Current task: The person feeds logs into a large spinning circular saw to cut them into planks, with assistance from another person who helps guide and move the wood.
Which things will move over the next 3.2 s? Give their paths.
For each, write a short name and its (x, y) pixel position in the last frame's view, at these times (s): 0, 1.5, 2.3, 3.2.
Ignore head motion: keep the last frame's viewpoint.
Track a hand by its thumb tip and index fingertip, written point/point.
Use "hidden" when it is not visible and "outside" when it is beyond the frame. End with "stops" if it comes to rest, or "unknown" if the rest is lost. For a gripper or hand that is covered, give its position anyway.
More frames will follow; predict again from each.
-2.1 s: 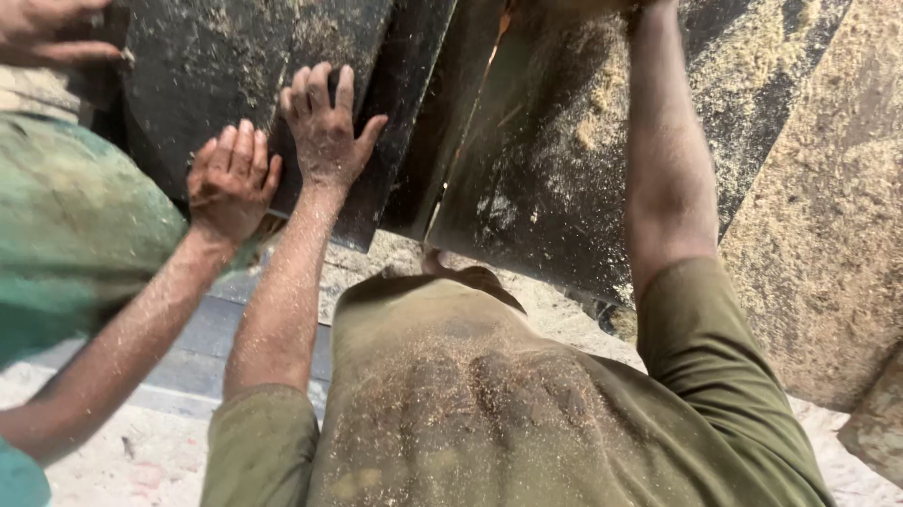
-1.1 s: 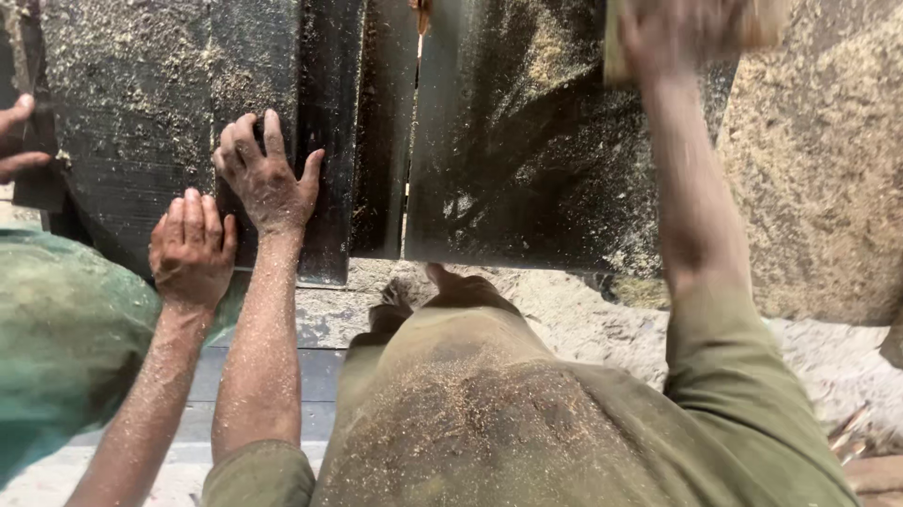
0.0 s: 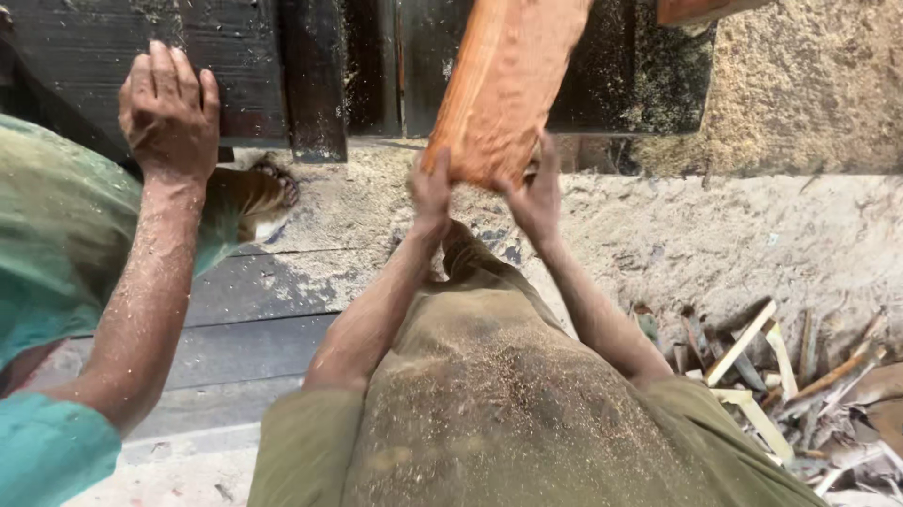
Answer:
first bark-backed wood slab: (511, 82) (445, 114) (427, 77) (428, 30)
left hand: (444, 146)/(447, 147) (416, 200)/(413, 195) (418, 174)/(381, 119) (413, 64)/(387, 2)
right hand: (492, 176)/(541, 128) (427, 186)/(484, 131) (432, 122)/(470, 75) unknown

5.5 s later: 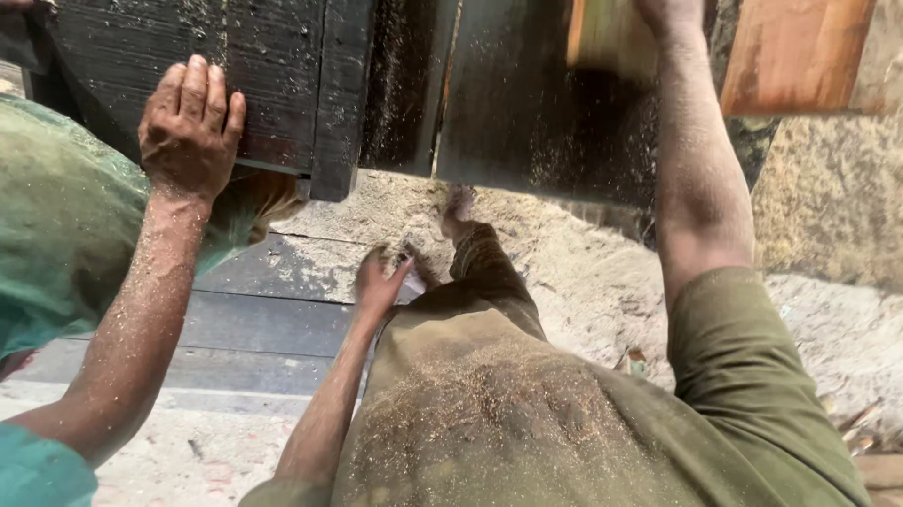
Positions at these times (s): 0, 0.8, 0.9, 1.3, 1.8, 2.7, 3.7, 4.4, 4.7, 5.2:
first bark-backed wood slab: (615, 35) (355, 105) (343, 91) (363, 56) outside hidden hidden hidden hidden hidden
greenish log with knot and orange cut face: (811, 56) (811, 56) (811, 56) (811, 56) (811, 56) (810, 57) (524, 205) (519, 165) (524, 149) (524, 113)
left hand: (412, 263)/(385, 243) (366, 202)/(287, 175) (358, 184)/(300, 140) (320, 107)/(327, 79) (375, 123)/(348, 76) (747, 105)/(680, 49) (444, 275)/(475, 266) (440, 197)/(474, 196) (454, 203)/(441, 180) (466, 170)/(449, 143)
right hand: (614, 16)/outside (328, 60)/(371, 3) (332, 57)/outside (374, 142)/(390, 85) (482, 86)/(505, 12) (813, 75)/(769, 61) (534, 281)/(585, 211) (536, 189)/(587, 122) (540, 204)/(589, 130) (545, 173)/(587, 120)

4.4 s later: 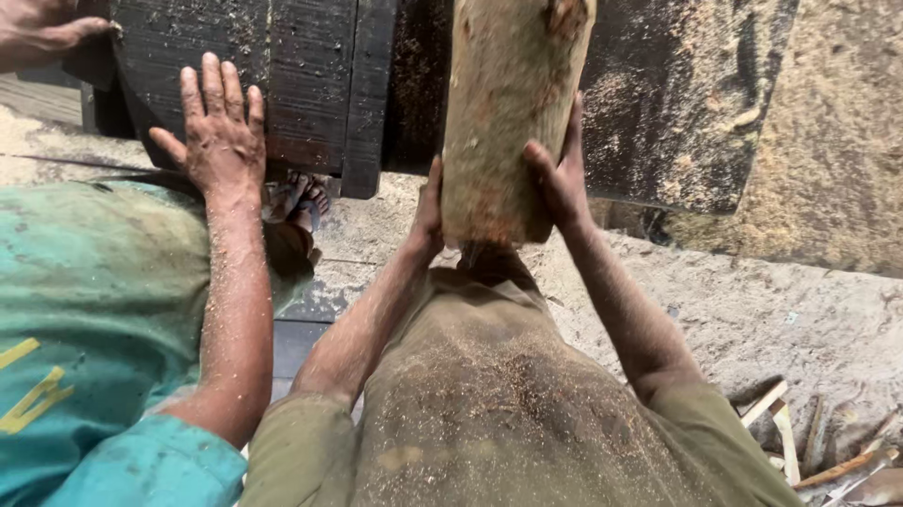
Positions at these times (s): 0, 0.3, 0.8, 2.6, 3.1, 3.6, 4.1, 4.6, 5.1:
greenish log with knot and orange cut face: (514, 113) (519, 95) (521, 65) (492, 60) (501, 37) (509, 17) outside hidden hidden
left hand: (433, 159)/(467, 167) (447, 162)/(436, 145) (461, 129)/(447, 104) (447, 61)/(437, 30) (360, 61)/(296, 2) (370, 73)/(307, 17) (369, 59)/(308, 7) (364, 57)/(302, 9) (360, 54)/(303, 3)
right hand: (528, 152)/(583, 96) (531, 167)/(584, 103) (538, 137)/(583, 93) (572, 20)/(567, 17) unknown

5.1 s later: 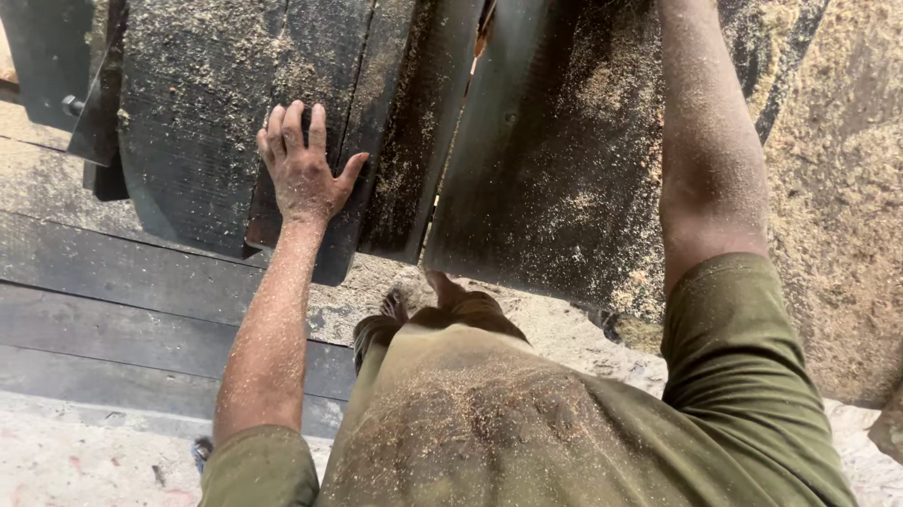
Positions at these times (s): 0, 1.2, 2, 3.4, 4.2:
second bark-backed wood slab: hidden (607, 256) (492, 256) (456, 230) (457, 200)
left hand: (366, 152)/(315, 107) (539, 276)/(553, 277) (438, 320)/(437, 303) (423, 270)/(428, 268) (429, 233)/(414, 191)
right hand: (620, 26)/outside (596, 272)/(585, 248) (447, 331)/(477, 309) (441, 273)/(471, 238) (477, 241)/(492, 199)

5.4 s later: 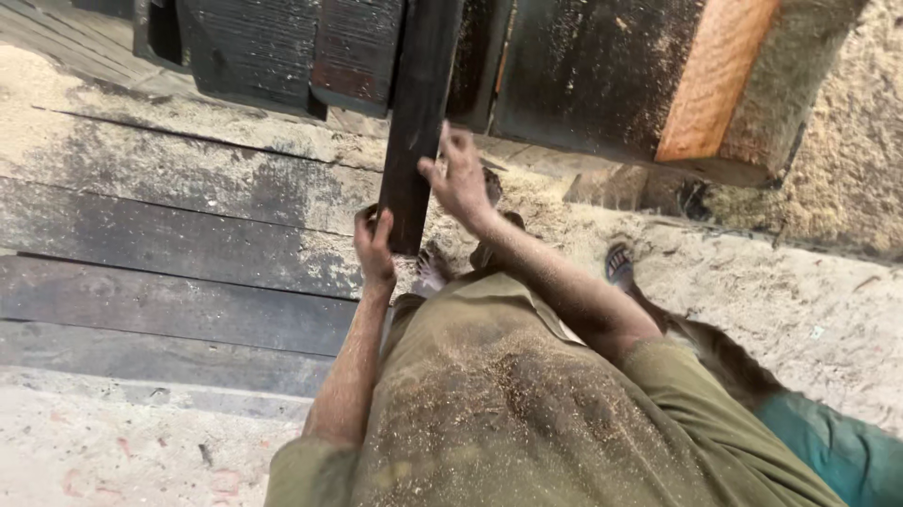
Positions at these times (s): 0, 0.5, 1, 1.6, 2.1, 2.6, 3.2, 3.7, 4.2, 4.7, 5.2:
greenish log with knot and orange cut face: (755, 85) (755, 85) (755, 85) (755, 85) (755, 85) (755, 85) (755, 85) (755, 85) (755, 85) (751, 106) (724, 117)
second bark-backed wood slab: hidden hidden (647, 12) (475, 86) (459, 64) (456, 3) (454, 5) hidden hidden hidden hidden
narrow dark guide board: (420, 120) (439, 3) (391, 41) (391, 41) (391, 41) (391, 41) (391, 41) (421, 56) (415, 37) (466, 25) (466, 25)
left hand: (383, 209)/(382, 202) (444, 105)/(425, 64) (446, 111)/(429, 72) (429, 174)/(434, 179) (438, 161)/(414, 133) (439, 26)/outside (389, 158)/(372, 156) (410, 115)/(407, 115) (417, 155)/(377, 142) (433, 235)/(409, 216) (601, 152)/(583, 157)
right hand: (422, 160)/(440, 113) (513, 42)/(520, 4) outside (450, 171)/(478, 114) (444, 176)/(469, 105) (466, 44)/outside (500, 262)/(514, 235) (463, 106)/(488, 51) (418, 77)/(445, 43) (719, 89)/(830, 29) (651, 135)/(765, 100)

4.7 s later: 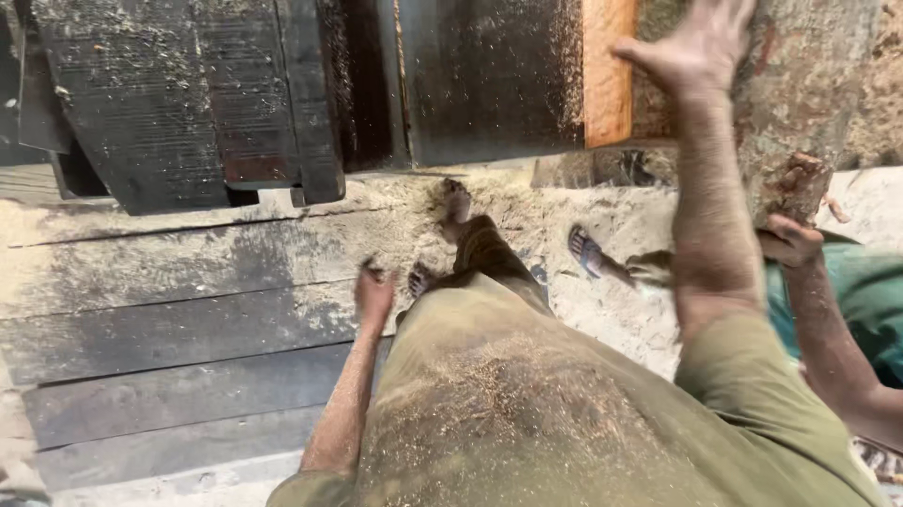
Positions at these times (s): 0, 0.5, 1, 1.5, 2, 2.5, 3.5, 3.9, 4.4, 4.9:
greenish log with knot and orange cut face: (642, 70) (617, 94) (470, 157) (392, 99) (393, 71) (395, 60) (386, 31) (384, 25) (430, 44) outside
left hand: (400, 267)/(373, 254) (525, 148)/(515, 152) (416, 217)/(438, 207) (375, 153)/(354, 138) (363, 102)/(345, 84) (368, 153)/(363, 139) unknown
right hand: (616, 56)/outside (565, 118)/(663, 54) (450, 192)/(514, 103) (375, 79)/outside (412, 75)/(439, 18) (442, 143)/(460, 94) (481, 227)/(486, 183) (516, 269)/(521, 238) (486, 119)/(494, 79) (492, 32)/(474, 18)

